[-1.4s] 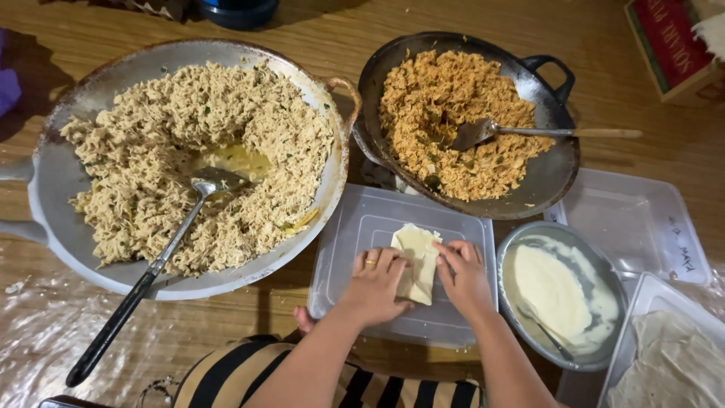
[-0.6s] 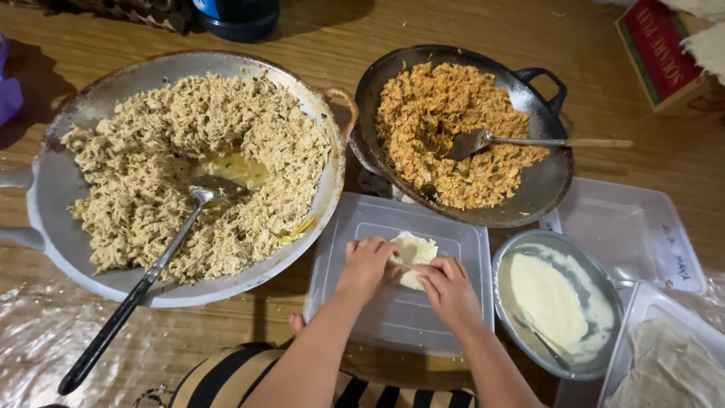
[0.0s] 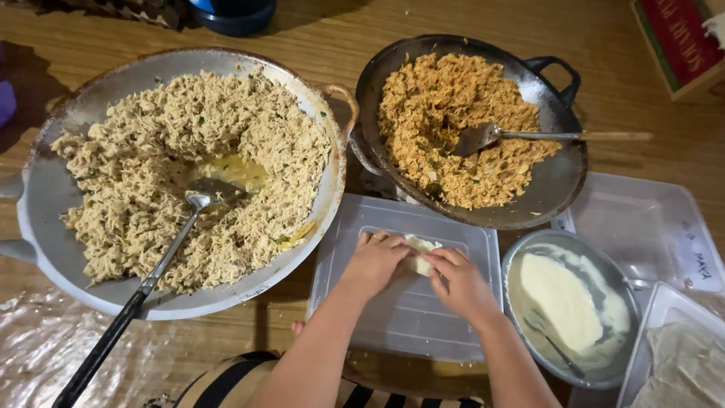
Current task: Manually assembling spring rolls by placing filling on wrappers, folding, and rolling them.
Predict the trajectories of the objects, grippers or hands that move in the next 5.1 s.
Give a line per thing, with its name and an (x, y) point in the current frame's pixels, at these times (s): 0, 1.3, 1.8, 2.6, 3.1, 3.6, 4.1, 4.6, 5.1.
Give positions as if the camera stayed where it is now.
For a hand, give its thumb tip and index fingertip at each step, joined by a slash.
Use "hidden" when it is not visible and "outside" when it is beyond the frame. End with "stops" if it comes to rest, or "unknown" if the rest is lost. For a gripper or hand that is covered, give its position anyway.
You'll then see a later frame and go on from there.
spring roll: (420, 255) (429, 245) (436, 261) (445, 259) (474, 265) outside outside outside outside
left hand: (406, 266)/(407, 257) (409, 254)/(413, 236) (390, 230)/(451, 243) (396, 237)/(444, 235) (435, 248)/(456, 240) (408, 290)/(407, 278) (372, 276)/(373, 268) (366, 291)/(368, 284) (356, 291)/(355, 284)
right hand: (431, 270)/(424, 260) (438, 257)/(438, 237) (439, 286)/(450, 237) (441, 269)/(453, 235) (484, 269)/(480, 243) outside outside outside outside

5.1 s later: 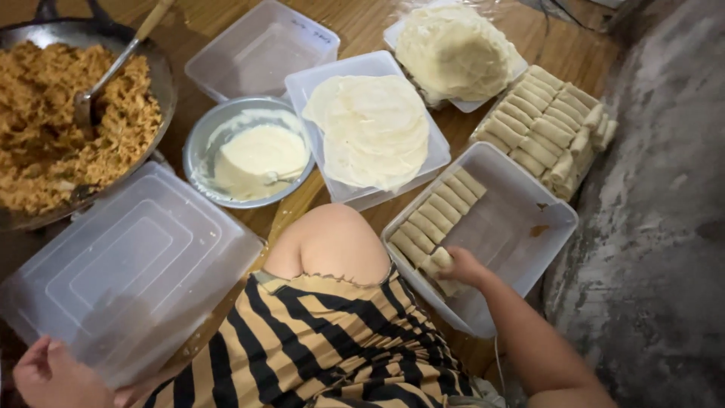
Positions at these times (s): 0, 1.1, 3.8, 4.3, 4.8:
thin spring roll wrapper: hidden hidden hidden (197, 201) (77, 345)
left hand: (54, 347)/(47, 344) (58, 332)/(50, 325) (29, 340)/(20, 327) (30, 327)/(12, 302) (48, 338)/(55, 332)
right hand: (441, 278)/(442, 263) (441, 255)/(440, 238) unknown

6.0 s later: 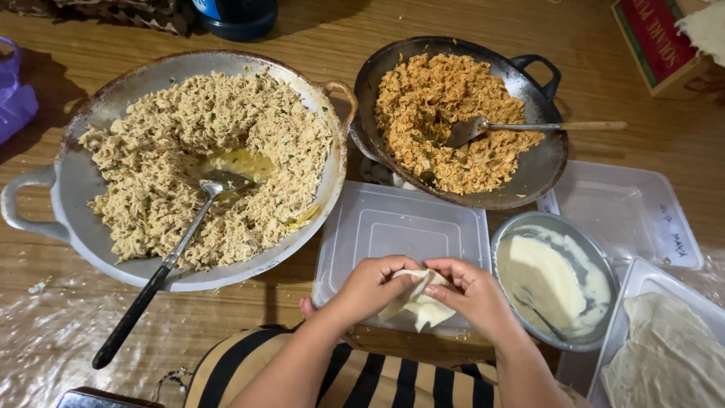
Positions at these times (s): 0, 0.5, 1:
thin spring roll wrapper: (421, 296) (441, 299) (444, 261)
left hand: (410, 281)/(423, 279) (412, 288)/(414, 289) (416, 256)/(415, 247)
right hand: (431, 292)/(426, 274) (465, 301)/(459, 296) (472, 263)/(463, 250)

